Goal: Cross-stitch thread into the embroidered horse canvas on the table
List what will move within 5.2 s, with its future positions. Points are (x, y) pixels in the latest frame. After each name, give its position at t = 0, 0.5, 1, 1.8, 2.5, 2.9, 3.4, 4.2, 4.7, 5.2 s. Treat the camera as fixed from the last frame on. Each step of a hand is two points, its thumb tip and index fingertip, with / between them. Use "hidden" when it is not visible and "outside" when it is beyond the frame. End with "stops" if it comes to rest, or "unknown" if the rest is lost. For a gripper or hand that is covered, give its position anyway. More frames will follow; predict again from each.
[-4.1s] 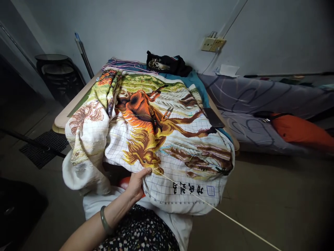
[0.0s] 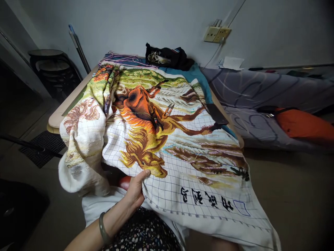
embroidered horse canvas: (151, 138) (150, 139) (120, 123) stops
left hand: (150, 169)/(148, 162) (143, 191)/(147, 191) (136, 165)/(134, 160) (143, 160)/(140, 152) (142, 162)/(138, 155) (142, 161)/(139, 155) (142, 162)/(140, 156) stops

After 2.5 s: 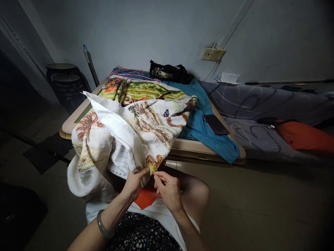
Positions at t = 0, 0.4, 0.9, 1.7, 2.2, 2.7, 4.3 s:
right hand: (155, 175)/(151, 176) (154, 173)/(151, 176) (153, 173)/(151, 176) (153, 171)/(152, 175) (152, 171)/(151, 175) (155, 172)/(156, 171) (179, 124)/(179, 125)

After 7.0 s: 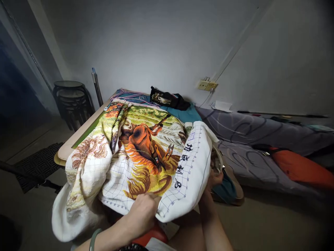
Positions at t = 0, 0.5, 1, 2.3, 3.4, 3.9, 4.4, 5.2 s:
embroidered horse canvas: (144, 162) (132, 158) (131, 159) (134, 156) (138, 161) (141, 171) (157, 189) (141, 173)
needle with yellow thread: hidden hidden hidden hidden (192, 183) (219, 218) outside outside
orange thread snips: (169, 153) (175, 150) (182, 146) (152, 206) (208, 169) (208, 169) hidden hidden
left hand: (152, 213)/(161, 210) (155, 209)/(153, 204) (147, 194)/(147, 183) (148, 192)/(148, 181) (145, 192)/(144, 180) (155, 188)/(158, 154) outside (173, 190)/(175, 187)

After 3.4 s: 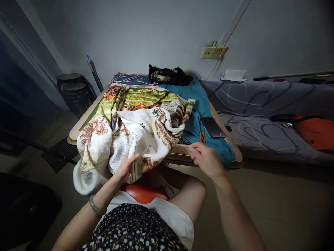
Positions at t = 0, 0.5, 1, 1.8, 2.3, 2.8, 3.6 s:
embroidered horse canvas: (133, 132) (131, 136) (152, 154) (138, 144) (154, 153) (154, 153) (149, 148)
needle with yellow thread: (183, 146) (205, 170) (236, 204) (238, 200) (242, 204) (243, 204) (220, 188)
left hand: (139, 154)/(139, 148) (145, 148)/(147, 122) (168, 230)/(184, 239) (169, 156)/(171, 154) unknown

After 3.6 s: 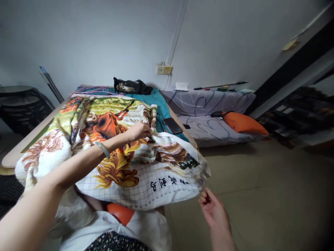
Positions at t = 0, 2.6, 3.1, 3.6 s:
embroidered horse canvas: (110, 150) (123, 154) hidden hidden
needle with yellow thread: (185, 176) (174, 143) (156, 142) (158, 144)
left hand: (150, 134)/(151, 135) (73, 133)/(66, 123) unknown
right hand: (206, 190)/(208, 193) (182, 145)/(181, 144) (159, 142)/(159, 143) (161, 143)/(160, 144)

